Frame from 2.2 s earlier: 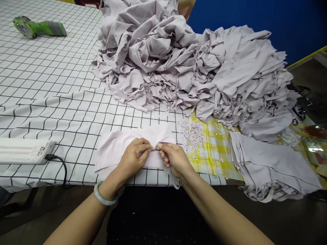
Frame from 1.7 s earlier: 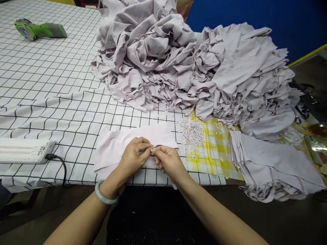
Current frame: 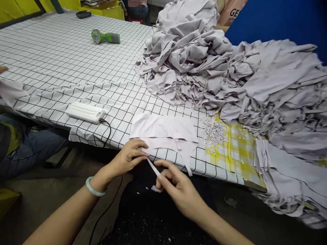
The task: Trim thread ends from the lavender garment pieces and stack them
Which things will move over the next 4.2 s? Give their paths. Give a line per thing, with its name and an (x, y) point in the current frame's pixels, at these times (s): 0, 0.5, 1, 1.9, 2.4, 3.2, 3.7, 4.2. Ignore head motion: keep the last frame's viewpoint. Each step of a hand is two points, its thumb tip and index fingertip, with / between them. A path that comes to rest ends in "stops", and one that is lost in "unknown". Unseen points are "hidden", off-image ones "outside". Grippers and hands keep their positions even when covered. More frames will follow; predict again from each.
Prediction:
lavender strappy garment: (163, 133) (159, 129) (163, 129) (163, 129) (164, 126) (165, 130) (163, 131) (157, 131)
left hand: (145, 157)/(149, 157) (144, 154)/(147, 157) (144, 156)/(148, 157) (143, 154)/(147, 157) (168, 141)/(165, 155) (146, 142)/(151, 137) (149, 144)/(151, 146) (149, 142)/(148, 148)
right hand: (158, 175)/(152, 167) (165, 110)/(163, 113) (153, 150)/(149, 148) (179, 134)/(176, 136) (169, 136)/(169, 135) (181, 107)/(178, 114) (188, 106)/(185, 109) (156, 135)/(154, 133)

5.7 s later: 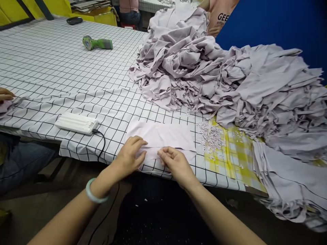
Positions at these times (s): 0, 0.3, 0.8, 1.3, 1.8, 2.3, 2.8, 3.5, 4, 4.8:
lavender strappy garment: (160, 140) (161, 138) (161, 137) (161, 138) (159, 141) (160, 139) (321, 229) (294, 172) (297, 172) outside
left hand: (145, 151)/(149, 149) (143, 141)/(147, 142) (143, 141)/(148, 143) (143, 142)/(148, 142) (134, 130)/(128, 129) (136, 130)/(131, 130) unknown
right hand: (155, 151)/(158, 157) (147, 147)/(149, 151) (145, 142)/(148, 145) (151, 153)/(149, 156) (188, 133)/(191, 133) (189, 132)/(190, 126) unknown

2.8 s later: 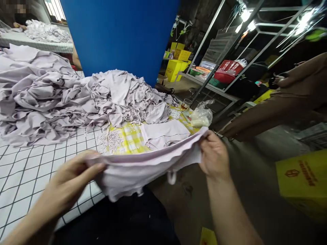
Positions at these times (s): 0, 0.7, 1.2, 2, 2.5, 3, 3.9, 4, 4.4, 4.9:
lavender strappy garment: (151, 169) (166, 134) (168, 133) (171, 132) (171, 132) (163, 136) stops
lavender strappy garment: hidden hidden hidden hidden hidden hidden outside (10, 144) (38, 188) (50, 183)
right hand: (195, 138)/(196, 134) (182, 124)/(183, 123) (177, 126)/(177, 121) (173, 154)/(171, 153) (179, 159)/(173, 152) (137, 151)/(130, 143) outside (17, 99)/(10, 103) (69, 165)/(67, 160) (79, 152)/(76, 154)

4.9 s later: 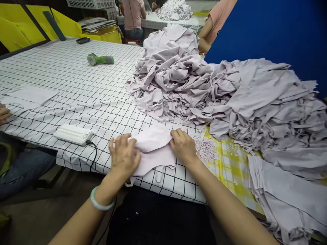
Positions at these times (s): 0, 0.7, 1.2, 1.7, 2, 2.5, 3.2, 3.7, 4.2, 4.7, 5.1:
lavender strappy garment: (152, 148) (153, 155) (154, 161) (162, 189) (158, 145) (155, 142) (152, 143) stops
left hand: (132, 149)/(134, 142) (137, 138)/(137, 131) (129, 163)/(128, 160) (106, 170)/(109, 161) (130, 139)/(131, 134) (124, 142)/(126, 140) (169, 170)/(178, 167) (175, 169)/(179, 170) (178, 170)/(180, 171) (177, 169)/(179, 171) (176, 169)/(177, 172)
right hand: (175, 137)/(171, 137) (176, 144)/(178, 145) (183, 165)/(183, 168) (224, 188)/(233, 199) (192, 146)/(191, 141) (184, 152)/(183, 145) (177, 176)/(179, 180) (205, 197)/(194, 191) (239, 173)/(236, 169) (254, 184)/(236, 163) (219, 133)/(211, 134)

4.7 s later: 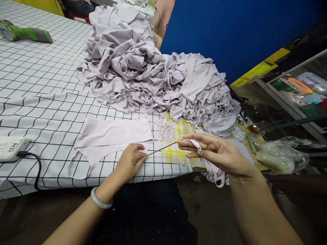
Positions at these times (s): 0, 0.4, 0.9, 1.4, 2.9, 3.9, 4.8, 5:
left hand: (146, 156)/(148, 157) (145, 156)/(147, 159) (143, 158)/(147, 156) (126, 142)/(132, 141) (129, 138)/(130, 141) (128, 136)/(130, 139) stops
right hand: (195, 149)/(185, 137) (170, 115)/(166, 117) (150, 129)/(149, 140) (133, 144)/(133, 148) (133, 139)/(133, 142) (132, 137)/(131, 142) stops

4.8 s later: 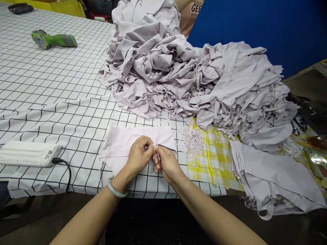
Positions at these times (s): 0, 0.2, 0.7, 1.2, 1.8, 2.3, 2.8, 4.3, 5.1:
lavender strappy garment: (136, 141) (136, 140) (139, 146) (142, 152) (140, 155) (137, 153) (135, 157) (140, 158) (140, 157)
left hand: (151, 145)/(153, 148) (151, 146)/(154, 149) (151, 149)/(156, 138) (101, 199)/(104, 199) (105, 201)/(114, 189) (122, 188)/(125, 192) (134, 199)/(133, 213) (125, 169)/(127, 173) (125, 169)/(126, 174)
right hand: (154, 148)/(155, 154) (153, 149)/(154, 155) (173, 199)/(171, 183) (139, 168)/(130, 157) (117, 193)/(109, 194) (126, 149)/(124, 151) (141, 137)/(139, 139) (131, 171)/(130, 175) (130, 170)/(130, 175)

